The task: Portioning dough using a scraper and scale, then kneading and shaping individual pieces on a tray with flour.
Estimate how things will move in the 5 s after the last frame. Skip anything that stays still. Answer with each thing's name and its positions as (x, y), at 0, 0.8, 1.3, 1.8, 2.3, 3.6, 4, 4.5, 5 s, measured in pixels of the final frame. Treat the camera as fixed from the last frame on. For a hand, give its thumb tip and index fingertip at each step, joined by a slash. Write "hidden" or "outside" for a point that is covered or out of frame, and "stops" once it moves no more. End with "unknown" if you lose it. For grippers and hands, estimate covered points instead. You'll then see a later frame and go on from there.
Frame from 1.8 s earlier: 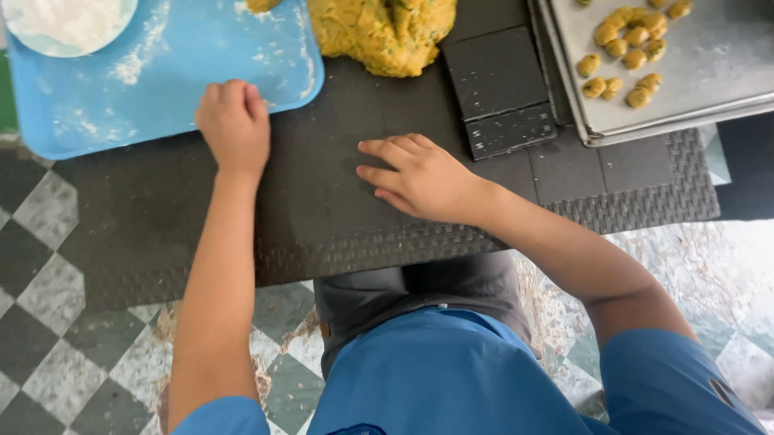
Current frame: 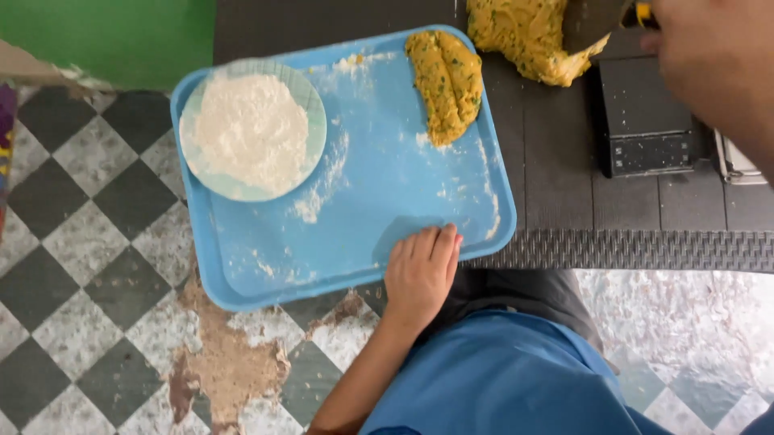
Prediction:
blue plastic tray: (343, 167) (336, 158) (332, 159) (340, 163) (347, 162) (356, 155) stops
scraper with black and yellow handle: (611, 17) (468, 163) (448, 109) (469, 110) (513, 115) hidden (615, 34) stops
small portion of yellow herb dough: (445, 85) (445, 85) (441, 68) (446, 64) (481, 69) (461, 153) stops
left hand: (460, 239)/(451, 231) (460, 238)/(454, 233) (457, 240)/(450, 234) (457, 241)/(451, 233) (459, 243)/(452, 230) (414, 186)/(398, 142) (281, 134)/(242, 94) (246, 112)/(246, 98) (413, 117)/(418, 110)
right hand: (645, 23)/(669, 26) (502, 214)/(487, 173) (464, 154)/(459, 123) (476, 133)/(485, 138) (519, 153)/(533, 126) unknown

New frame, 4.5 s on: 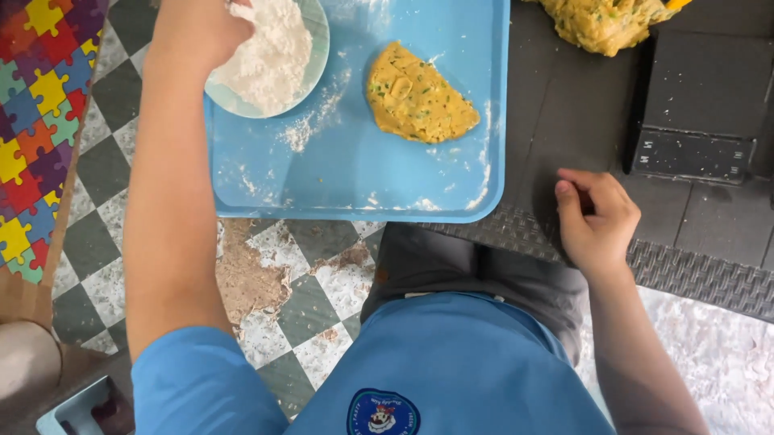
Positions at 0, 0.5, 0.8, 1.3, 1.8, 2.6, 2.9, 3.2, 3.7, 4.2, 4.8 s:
small portion of yellow herb dough: (417, 97) (417, 97) (417, 97) (417, 97) (417, 97) (436, 108) (429, 109) (431, 102) (422, 103) (400, 89) (393, 71)
left hand: (244, 28)/(247, 13) (405, 62)/(415, 56) (411, 70)/(420, 82) (420, 56)/(417, 51) (414, 51)/(388, 30) (438, 130)/(429, 107) (446, 168)/(427, 119) (455, 164)/(423, 115) (379, 128)/(360, 88) (401, 129)/(395, 95) (378, 144)/(382, 101)
right hand: (567, 182)/(564, 172) (565, 183)/(561, 179) (563, 183)/(557, 177) (563, 182)/(558, 178) (563, 181)/(557, 180) (561, 183)/(553, 176) (561, 183)/(553, 177) (561, 183)/(552, 178) (476, 148)/(483, 109) (435, 107)/(441, 74) (372, 153)/(390, 94)

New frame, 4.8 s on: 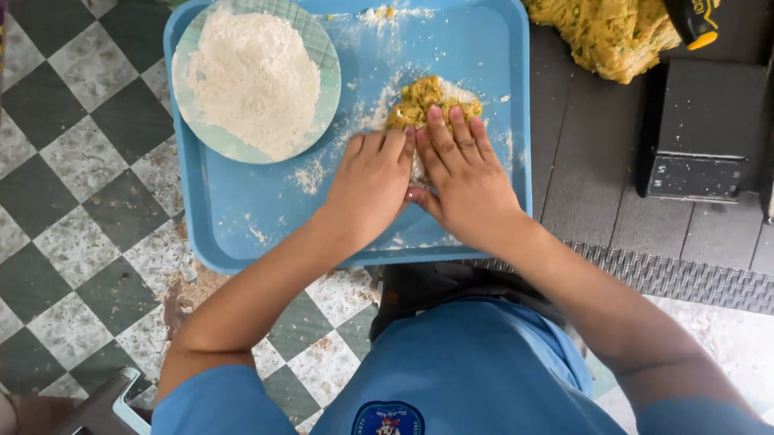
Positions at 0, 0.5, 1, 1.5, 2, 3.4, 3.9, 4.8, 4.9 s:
blue plastic tray: (351, 127) (351, 127) (351, 127) (351, 127) (351, 127) (351, 127) (351, 127) (342, 106) (345, 104)
small portion of yellow herb dough: (435, 118) (430, 148) (437, 183) (448, 169) (446, 121) (425, 95) (421, 140) (406, 88) (411, 90)
left hand: (403, 180)/(408, 138) (401, 205)/(390, 169) (419, 215)/(402, 180) (370, 202)/(377, 174) (381, 199)/(380, 179) (364, 187)/(367, 172) (363, 186)/(365, 172) (364, 142)/(364, 129) (368, 146)/(365, 133)
right hand: (403, 195)/(419, 132) (408, 71)/(423, 57) (382, 120)/(443, 141) (391, 199)/(396, 146) (398, 89)/(419, 74) (392, 77)/(416, 61) (404, 216)/(396, 161) (358, 100)/(376, 69) (365, 100)/(384, 75)

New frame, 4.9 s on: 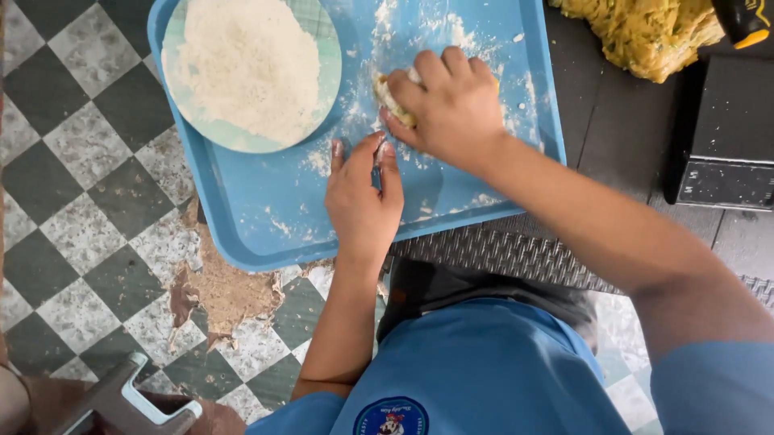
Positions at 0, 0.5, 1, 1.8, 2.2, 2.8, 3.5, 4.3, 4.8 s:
blue plastic tray: (359, 105) (357, 105) (361, 110) (382, 143) stops
small portion of yellow herb dough: (433, 95) (429, 93) (436, 147) (458, 61) (456, 56) (459, 76) (471, 155) (452, 125) (447, 100)
left hand: (385, 153)/(381, 138) (391, 164)/(386, 147) (374, 173)/(370, 137) (383, 204)/(377, 165) (389, 205)/(383, 166) (392, 201)/(369, 159) (387, 201)/(359, 161) (384, 197)/(369, 157) (391, 196)/(370, 159)
right hand: (381, 103)/(402, 77) (419, 142)/(413, 91) (404, 188)/(403, 131) (406, 36)/(423, 27) (405, 12)/outside (405, 73)/(403, 70) (471, 147)/(488, 125) (399, 130)/(428, 111) (397, 84)/(417, 33)

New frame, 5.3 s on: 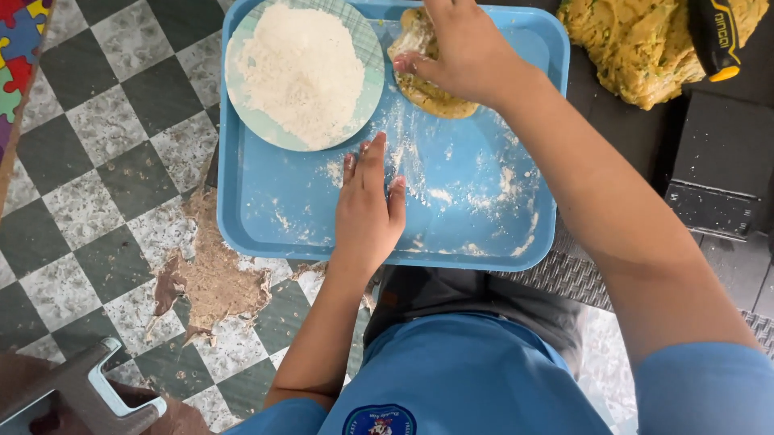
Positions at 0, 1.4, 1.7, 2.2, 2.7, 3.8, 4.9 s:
small portion of yellow herb dough: (435, 66) (439, 73) (455, 85) (448, 83) (456, 83) (476, 91) (462, 128)
left hand: (399, 180)/(382, 140) (399, 185)/(390, 147) (401, 183)/(391, 146) (410, 189)/(398, 152) (410, 186)/(397, 151) (414, 187)/(399, 154) (396, 184)/(398, 151)
right hand: (400, 65)/outside (434, 36)/(455, 51) (472, 57)/(477, 49) (414, 50)/(420, 43) (450, 53)/(445, 63) (509, 53)/(504, 72) (458, 136)/(474, 98)

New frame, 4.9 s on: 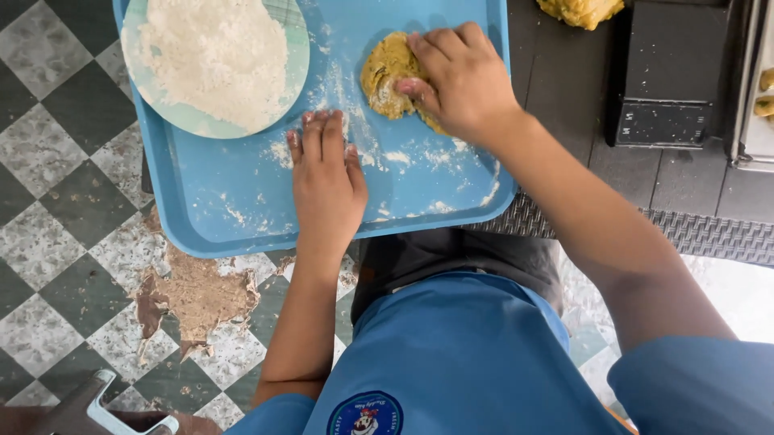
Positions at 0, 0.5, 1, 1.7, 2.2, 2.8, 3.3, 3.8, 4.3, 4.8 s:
blue plastic tray: (321, 97) (339, 96) (338, 91) (343, 97) (343, 97) (343, 97) (343, 97) (343, 97) (330, 85) (336, 92)
small portion of yellow herb dough: (405, 77) (382, 128) (395, 74) (389, 99) (475, 59) (448, 106) (469, 118) (470, 135) (454, 118) (460, 95)
left hand: (348, 151)/(341, 114) (349, 142)/(334, 97) (332, 130)/(311, 80) (309, 126)/(287, 90) (327, 129)/(309, 95) (332, 129)/(312, 98) (342, 128)/(320, 97) (347, 126)/(331, 97) (347, 118)/(322, 87) (358, 113)/(337, 88)
right hand: (401, 87)/(411, 41) (385, 159)/(405, 123) (363, 81)/(392, 36) (327, 99)/(342, 96) (472, 22)/(480, 62) (478, 76)/(446, 50) (451, 122)/(472, 53) (432, 137)/(434, 48) (412, 139)/(440, 103) (472, 56)/(458, 81)

